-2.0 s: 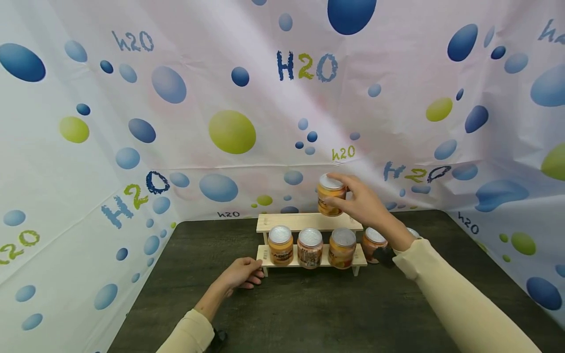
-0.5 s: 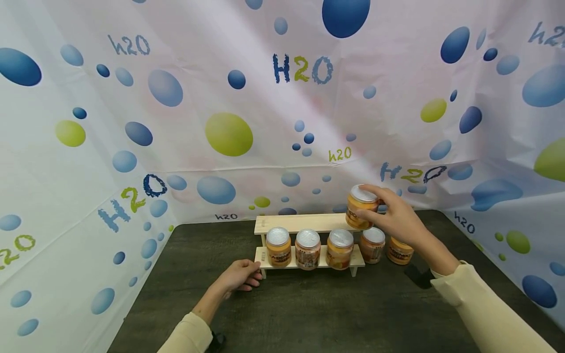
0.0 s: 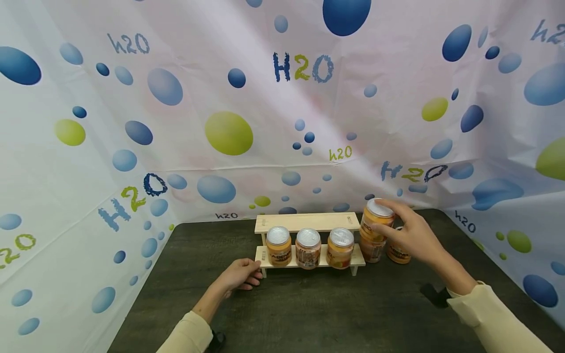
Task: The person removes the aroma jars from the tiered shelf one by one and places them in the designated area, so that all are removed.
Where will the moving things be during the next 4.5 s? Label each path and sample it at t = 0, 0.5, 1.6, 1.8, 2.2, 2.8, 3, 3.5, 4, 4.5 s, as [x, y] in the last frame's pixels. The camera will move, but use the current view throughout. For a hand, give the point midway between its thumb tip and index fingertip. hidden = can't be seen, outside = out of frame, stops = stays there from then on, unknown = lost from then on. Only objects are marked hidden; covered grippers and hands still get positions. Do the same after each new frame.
orange aroma jar with silver lid: [377, 220] [382, 237] [382, 268] [382, 270] [381, 272] stops
right hand: [374, 213] [381, 229] [378, 261] [377, 263] stops

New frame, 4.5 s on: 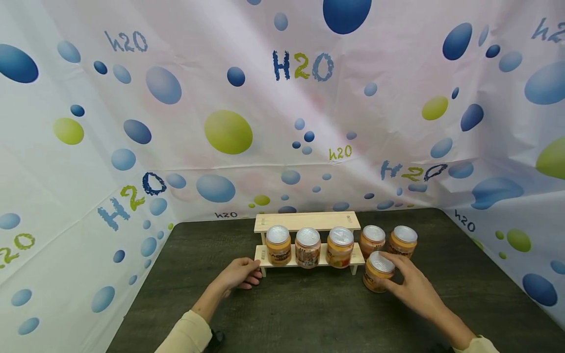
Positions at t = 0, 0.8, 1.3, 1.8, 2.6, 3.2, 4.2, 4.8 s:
right hand: [377, 265] [353, 240] [340, 241] [337, 242] [335, 243] [335, 243] [335, 241] [338, 238]

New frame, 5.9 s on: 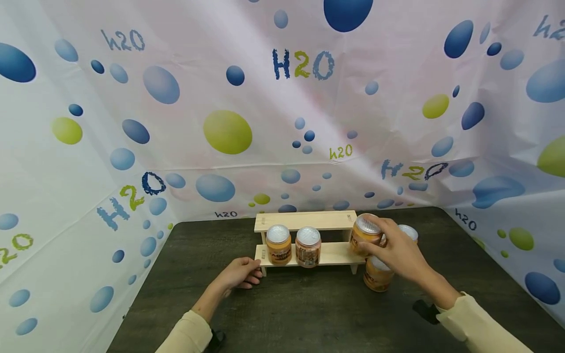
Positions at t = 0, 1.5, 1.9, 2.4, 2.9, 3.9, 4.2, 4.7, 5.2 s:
orange aroma jar with yellow-red label: [365, 236] [417, 250] [417, 259] [415, 266] [413, 271] stops
right hand: [361, 230] [413, 242] [413, 251] [411, 258] [408, 264] [409, 271] [409, 271] [416, 251] [374, 227]

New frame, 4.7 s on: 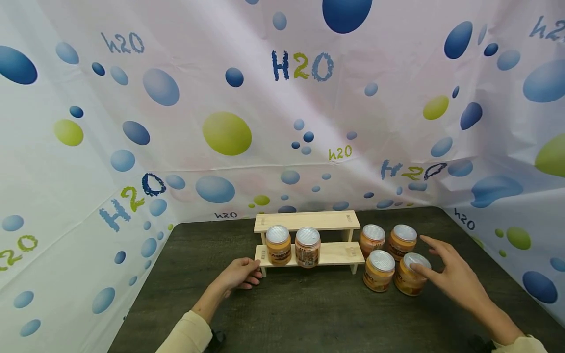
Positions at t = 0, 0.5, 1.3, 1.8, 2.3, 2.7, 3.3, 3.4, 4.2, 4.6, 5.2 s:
brownish-pink aroma jar with silver lid: [307, 248] [307, 248] [307, 248] [307, 248] [308, 248] [308, 248] [308, 248] [308, 248] [310, 248] [319, 248] [339, 254]
right hand: [415, 251] [373, 227] [314, 232] [306, 237] [302, 242] [302, 244] [303, 245] [303, 245] [304, 243] [314, 244] [334, 249]

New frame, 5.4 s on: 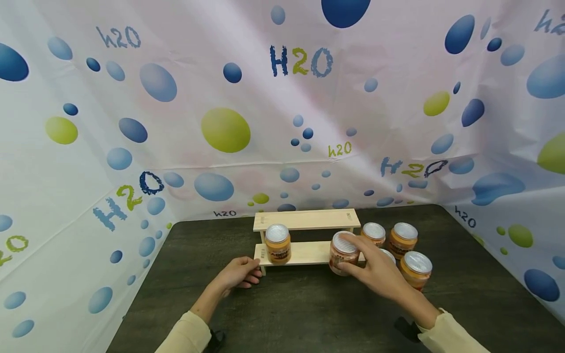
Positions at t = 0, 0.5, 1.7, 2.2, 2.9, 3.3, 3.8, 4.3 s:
brownish-pink aroma jar with silver lid: [343, 254] [359, 262] [382, 291] [385, 298] [387, 306] stops
right hand: [339, 250] [354, 256] [377, 284] [381, 292] [382, 302] [382, 302] [381, 306] [384, 309]

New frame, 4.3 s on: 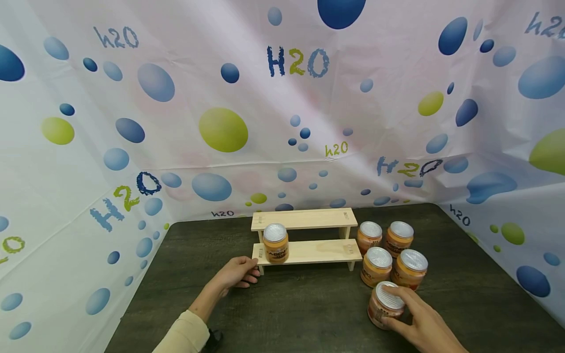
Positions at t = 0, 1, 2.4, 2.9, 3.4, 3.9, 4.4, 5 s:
right hand: [381, 307] [384, 297] [318, 246] [297, 237] [280, 234] [277, 234] [273, 235] [270, 241]

